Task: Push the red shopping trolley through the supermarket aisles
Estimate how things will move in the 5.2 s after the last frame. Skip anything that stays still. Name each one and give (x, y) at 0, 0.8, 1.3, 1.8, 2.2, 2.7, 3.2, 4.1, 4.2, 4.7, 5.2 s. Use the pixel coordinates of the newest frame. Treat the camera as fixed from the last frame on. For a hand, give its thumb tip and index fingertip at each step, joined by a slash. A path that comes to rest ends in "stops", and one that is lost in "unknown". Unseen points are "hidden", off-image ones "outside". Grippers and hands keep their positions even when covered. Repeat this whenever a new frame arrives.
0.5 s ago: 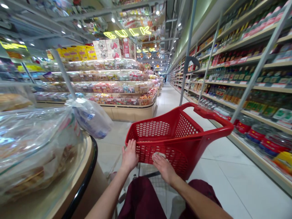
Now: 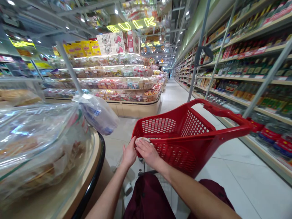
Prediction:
white cleaning wipe: (142, 141) (161, 143) (170, 141) (186, 149) (200, 150) (238, 123) (218, 124) (197, 129) (197, 130) (206, 126) (209, 125)
left hand: (133, 152)/(136, 137) (142, 152)/(146, 139) (154, 151)/(161, 138) (164, 151)/(170, 138) (170, 152)/(177, 137) (172, 151)/(178, 136) (170, 153)/(176, 137) (174, 154)/(178, 138) (171, 153)/(174, 137) stops
right hand: (142, 154)/(137, 151) (161, 156)/(155, 152) (172, 154)/(166, 149) (188, 156)/(180, 151) (204, 157)/(195, 152) (234, 138)/(225, 129) (220, 129)/(210, 124) (204, 137)/(193, 132) (203, 136)/(192, 131) (206, 134)/(196, 127) (209, 135)/(200, 128)

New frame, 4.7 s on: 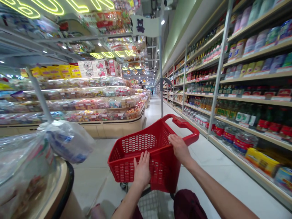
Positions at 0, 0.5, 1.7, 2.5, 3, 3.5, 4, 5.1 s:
white cleaning wipe: (172, 137) (174, 136) (189, 142) (173, 148) (161, 148) (153, 166) (140, 174) (131, 164)
left hand: (144, 170)/(148, 153) (146, 170)/(148, 153) (141, 170)/(144, 153) (140, 171)/(144, 154) (139, 173)/(141, 155) (131, 172)/(133, 156) (120, 174)/(124, 158) (112, 172)/(117, 159)
right hand: (173, 144)/(165, 139) (175, 145)/(168, 139) (191, 153)/(183, 147) (177, 161)/(170, 158) (165, 162)/(158, 159) (151, 175)/(146, 173) (135, 182)/(132, 182) (130, 175)/(125, 172)

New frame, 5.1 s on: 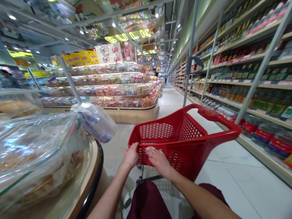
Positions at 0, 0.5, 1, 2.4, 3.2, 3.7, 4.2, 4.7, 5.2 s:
white cleaning wipe: (151, 150) (168, 160) (171, 152) (196, 160) (197, 132) (200, 130) (208, 129) (215, 128) (211, 130)
left hand: (134, 154)/(138, 143) (150, 157)/(154, 143) (156, 156)/(161, 143) (162, 157)/(168, 143) (163, 156)/(169, 142) (164, 157)/(169, 143) (166, 157)/(170, 142) (168, 157)/(171, 142) (169, 157)/(172, 142)
right hand: (151, 160)/(146, 156) (166, 165)/(161, 162) (173, 164)/(169, 162) (203, 165)/(196, 163) (206, 138)/(195, 134) (208, 138)/(197, 132) (214, 136)/(204, 129) (215, 137)/(206, 129) (213, 138)/(204, 130)

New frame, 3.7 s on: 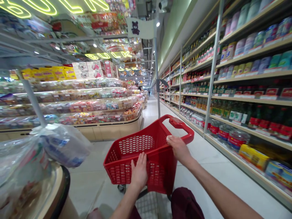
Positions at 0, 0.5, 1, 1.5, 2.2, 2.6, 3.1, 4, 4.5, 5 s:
white cleaning wipe: (169, 138) (175, 136) (179, 135) (177, 137) (170, 139) (168, 141) (179, 136) (189, 138) (187, 147) (178, 162)
left hand: (140, 170)/(145, 154) (142, 169)/(146, 153) (144, 169)/(148, 154) (145, 169)/(148, 154) (145, 170)/(149, 154) (147, 171)/(150, 154) stops
right hand: (175, 144)/(167, 140) (179, 141)/(172, 137) (180, 142)/(174, 136) (179, 144)/(172, 138) (174, 145)/(167, 140) (174, 148)/(166, 142) (181, 142)/(174, 136) (192, 148)/(185, 140) (188, 158)/(180, 152) (181, 166)/(173, 161)

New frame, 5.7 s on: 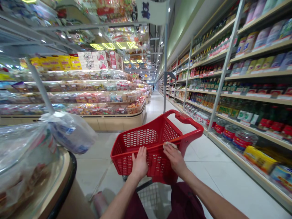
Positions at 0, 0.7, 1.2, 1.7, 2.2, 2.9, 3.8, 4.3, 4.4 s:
white cleaning wipe: (170, 146) (151, 149) (141, 157) (128, 170) (126, 165) (149, 163) (157, 157) (156, 166) (155, 166)
left hand: (143, 165)/(145, 148) (138, 166)/(142, 151) (124, 167)/(128, 152) (109, 165)/(115, 154) (108, 167)/(114, 154) (128, 164)/(133, 150) (161, 165)/(163, 167) (158, 184)/(161, 178) (158, 178)/(160, 177)
right hand: (171, 157)/(164, 153) (154, 161)/(147, 157) (141, 167)/(135, 164) (123, 175)/(120, 175) (129, 172)/(123, 169) (148, 169)/(143, 167) (162, 158)/(158, 149) (159, 177)/(157, 161) (159, 178)/(156, 162)

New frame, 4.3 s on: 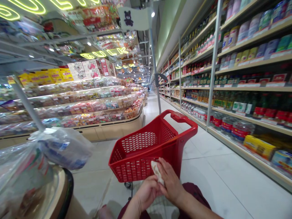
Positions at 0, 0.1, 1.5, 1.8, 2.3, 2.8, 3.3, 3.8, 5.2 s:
white cleaning wipe: (157, 171) (156, 171) (166, 162) (171, 170) (179, 150) (182, 137) (175, 137) (165, 160) (129, 162)
left hand: (160, 190)/(163, 182) (160, 183)/(162, 182) (173, 171)/(173, 173) (176, 184)/(180, 179) (138, 169)/(141, 153) (138, 171)/(141, 153) (138, 170)/(141, 153) (137, 173)/(141, 154) (116, 177)/(120, 160)
right hand: (161, 181)/(157, 165) (162, 183)/(156, 166) (169, 166)/(165, 159) (173, 173)/(168, 164) (185, 157)/(177, 156) (187, 150)/(179, 146) (181, 152)/(173, 149) (167, 167)/(161, 166) (132, 179)/(128, 178)

